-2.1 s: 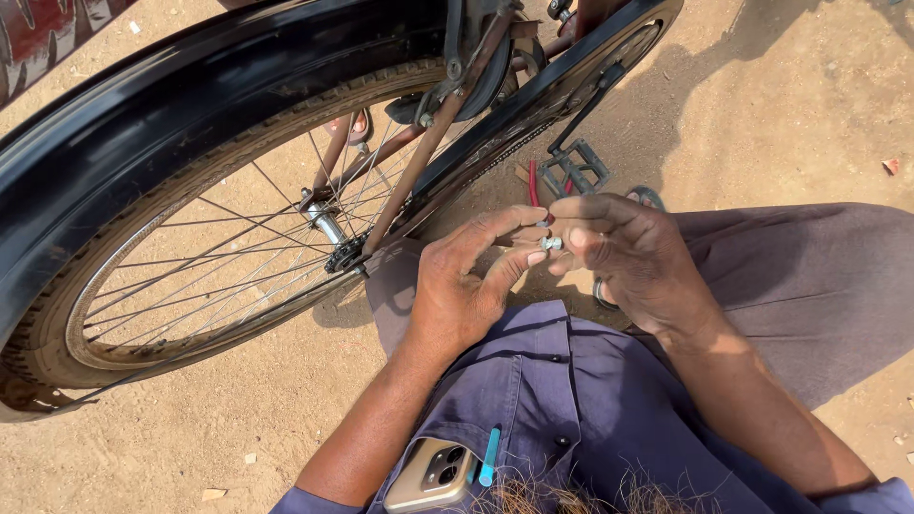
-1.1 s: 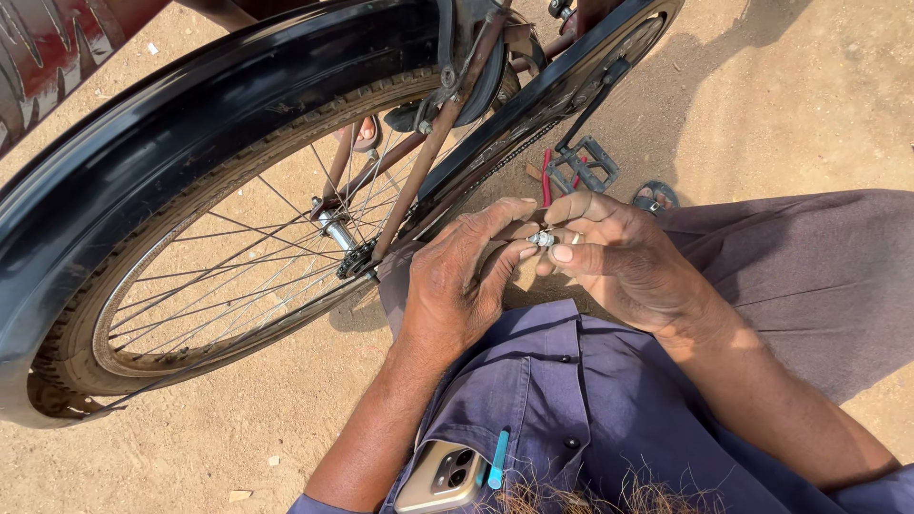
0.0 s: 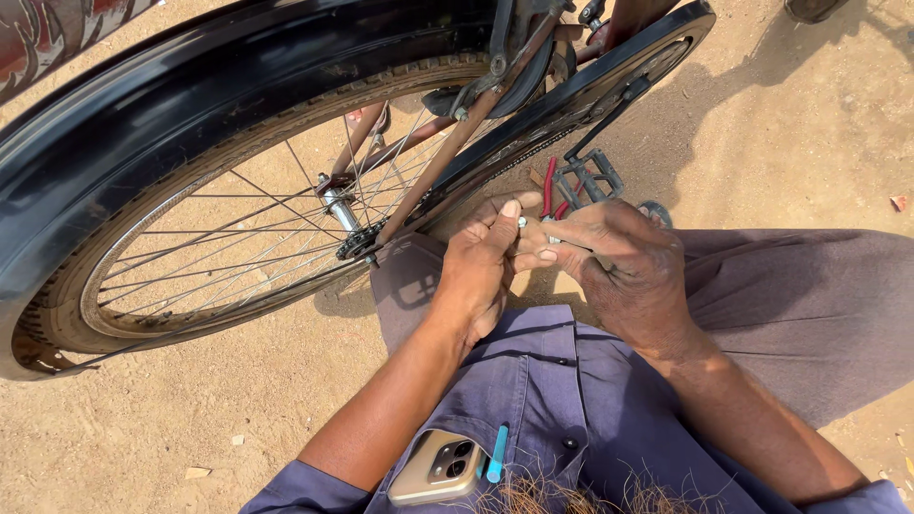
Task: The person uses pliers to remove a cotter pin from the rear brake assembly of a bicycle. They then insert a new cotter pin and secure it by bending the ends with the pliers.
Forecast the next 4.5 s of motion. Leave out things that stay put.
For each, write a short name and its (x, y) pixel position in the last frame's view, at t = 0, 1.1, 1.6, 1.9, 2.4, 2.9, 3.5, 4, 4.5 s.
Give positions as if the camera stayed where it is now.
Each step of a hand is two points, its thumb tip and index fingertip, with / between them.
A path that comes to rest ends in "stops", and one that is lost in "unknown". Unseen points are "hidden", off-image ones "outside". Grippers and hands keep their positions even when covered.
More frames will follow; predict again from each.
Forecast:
small silver bolt: (554, 241) (565, 173) (546, 142) (548, 132) (546, 132) (544, 131) (544, 134) (546, 132) (525, 113)
left hand: (513, 206)/(540, 199) (523, 121)/(517, 106) (535, 122)/(532, 108) (539, 123)/(532, 105) (538, 123)/(533, 108) (539, 125)/(534, 108) (540, 127)/(535, 111) (539, 126)/(534, 110) (516, 141)/(511, 101)
right hand: (545, 255)/(545, 226) (571, 189)/(560, 162) (556, 158)/(543, 125) (558, 149)/(546, 113) (559, 144)/(545, 115) (559, 143)/(549, 115) (558, 145)/(549, 119) (560, 145)/(551, 118) (539, 128)/(541, 101)

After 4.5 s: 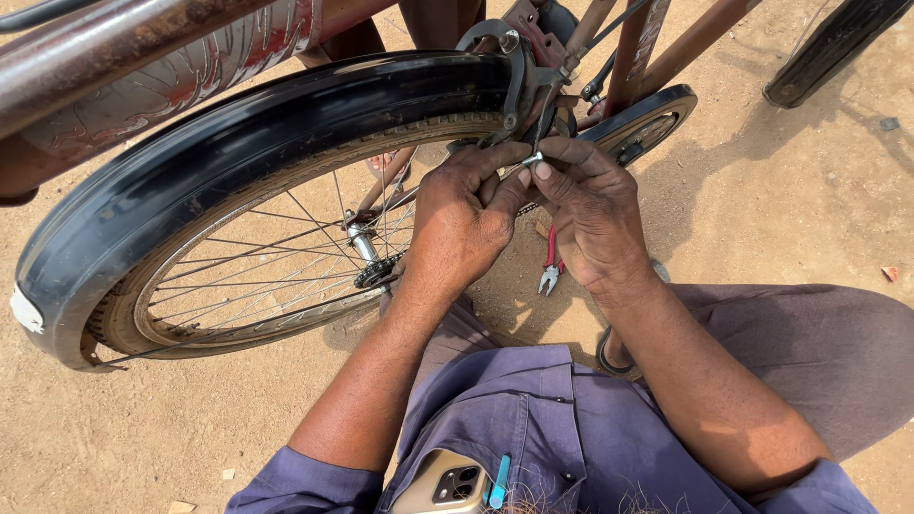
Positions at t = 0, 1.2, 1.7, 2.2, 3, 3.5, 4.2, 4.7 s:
small silver bolt: (533, 158) (522, 130) (523, 125) (524, 126) (521, 131) (516, 127) (506, 131) (517, 127)
left hand: (525, 181)/(521, 149) (512, 158)/(508, 141) (513, 162)/(507, 144) (515, 161)/(508, 146) (520, 157)/(513, 145) (516, 148)/(504, 133) (514, 151)/(509, 131) (515, 148)/(513, 131)
right hand: (545, 172)/(546, 149) (539, 135)/(540, 105) (532, 138)/(533, 99) (537, 134)/(536, 103) (535, 141)/(548, 112) (531, 110)/(527, 100) (517, 126)/(506, 97) (529, 128)/(532, 100)

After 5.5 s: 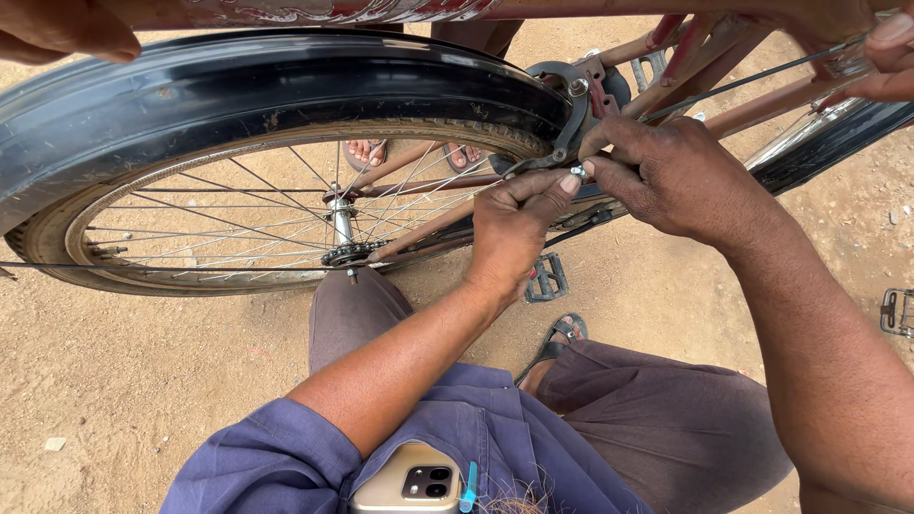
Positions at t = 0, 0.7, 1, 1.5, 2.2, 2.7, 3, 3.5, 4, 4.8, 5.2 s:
left hand: (573, 179)/(577, 173) (580, 176)/(586, 172) (582, 177)/(591, 179) (576, 171)/(586, 176) (586, 182)/(577, 168) (594, 173)/(597, 167) (603, 178)/(596, 159) (589, 189)/(574, 159) (587, 183)/(575, 158) (601, 181)/(591, 157) (600, 180)/(587, 154)
right hand: (587, 171)/(595, 154) (592, 170)/(593, 150) (600, 163)/(596, 150) (599, 162)/(596, 151) (604, 153)/(603, 141) (603, 154)/(601, 146) (604, 154)/(600, 146) (599, 160)/(604, 152) (599, 163)/(591, 145) (610, 160)/(599, 149) (610, 158)/(600, 147)

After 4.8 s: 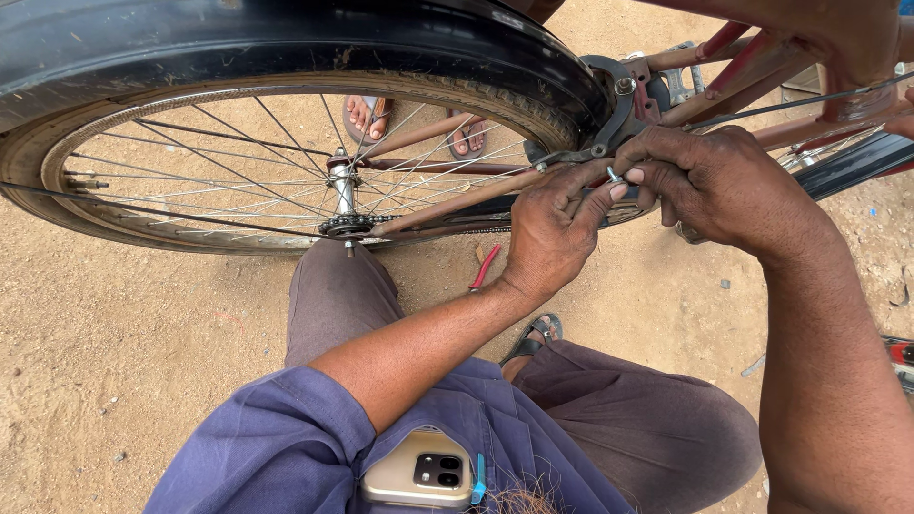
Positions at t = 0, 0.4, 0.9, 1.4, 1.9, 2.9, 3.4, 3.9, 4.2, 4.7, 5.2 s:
red-handled pliers: (484, 268) (484, 268) (484, 268) (484, 268) (484, 268) (566, 310) (561, 323) (556, 393) (575, 337) (637, 282) (594, 256)
left hand: (622, 193)/(612, 170) (622, 192)/(610, 166) (622, 179)/(624, 154) (607, 192)/(602, 161) (645, 142)/(642, 125) (619, 194)/(621, 170) (642, 202)/(636, 189) (637, 197)/(633, 185) (633, 192)/(632, 176) (609, 221)/(614, 204) (644, 226)/(636, 231)
right hand: (635, 174)/(624, 162) (635, 172)/(624, 161) (634, 170)/(635, 157) (633, 164)/(628, 158) (633, 194)/(626, 194) (532, 338)/(544, 347) (551, 303)/(543, 303) (541, 354)/(525, 347) (569, 363)/(535, 331) (691, 339)/(594, 268) (557, 301)/(552, 289)

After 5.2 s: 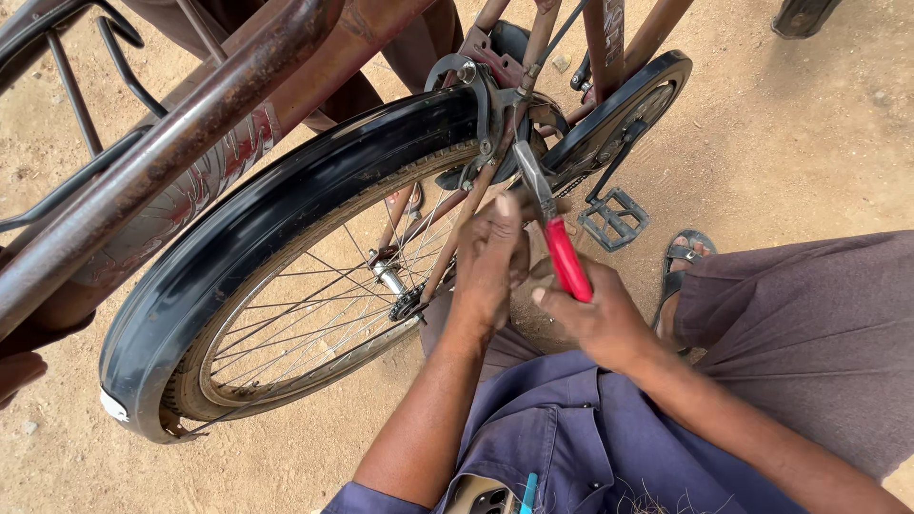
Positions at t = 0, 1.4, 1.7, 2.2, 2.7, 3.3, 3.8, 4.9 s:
red-handled pliers: (550, 221) (450, 295) (465, 285) (428, 303) (394, 338) (430, 335) (527, 303) (592, 272)
left hand: (532, 195)/(549, 187) (585, 160)/(573, 200) (566, 168)/(571, 196) (576, 180)/(576, 204) (571, 183)/(564, 211) (505, 183)/(522, 171) (454, 122)/(440, 112) (429, 92)/(414, 102)
right hand: (534, 292)/(545, 268) (550, 314)/(565, 255) (552, 294)/(589, 283) (549, 299)/(591, 283) (545, 308)/(576, 282) (552, 285)/(580, 240) (588, 297)/(592, 276) (537, 223)/(534, 220)

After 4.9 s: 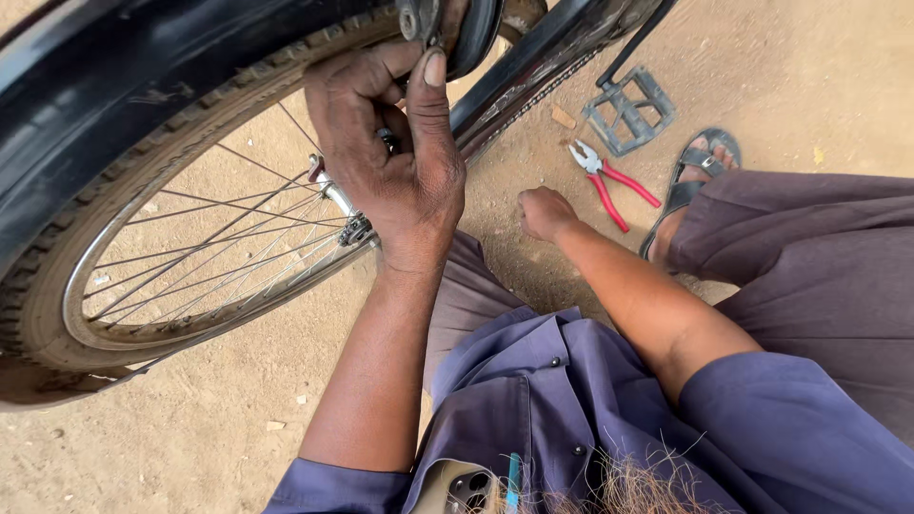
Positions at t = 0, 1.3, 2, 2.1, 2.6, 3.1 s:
small silver bolt: hidden (546, 168) (538, 163) (538, 164) (537, 162) (528, 157)
left hand: (438, 62)/(420, 72) (525, 165)/(531, 147) (520, 168)/(528, 148) (522, 167)/(530, 147) (520, 165)/(529, 144) (510, 191)/(521, 135)
right hand: (531, 217)/(529, 214) (551, 178)/(545, 155) (546, 175)/(541, 151) (544, 174)/(538, 153) (544, 172)/(537, 153) (533, 167)/(533, 144)

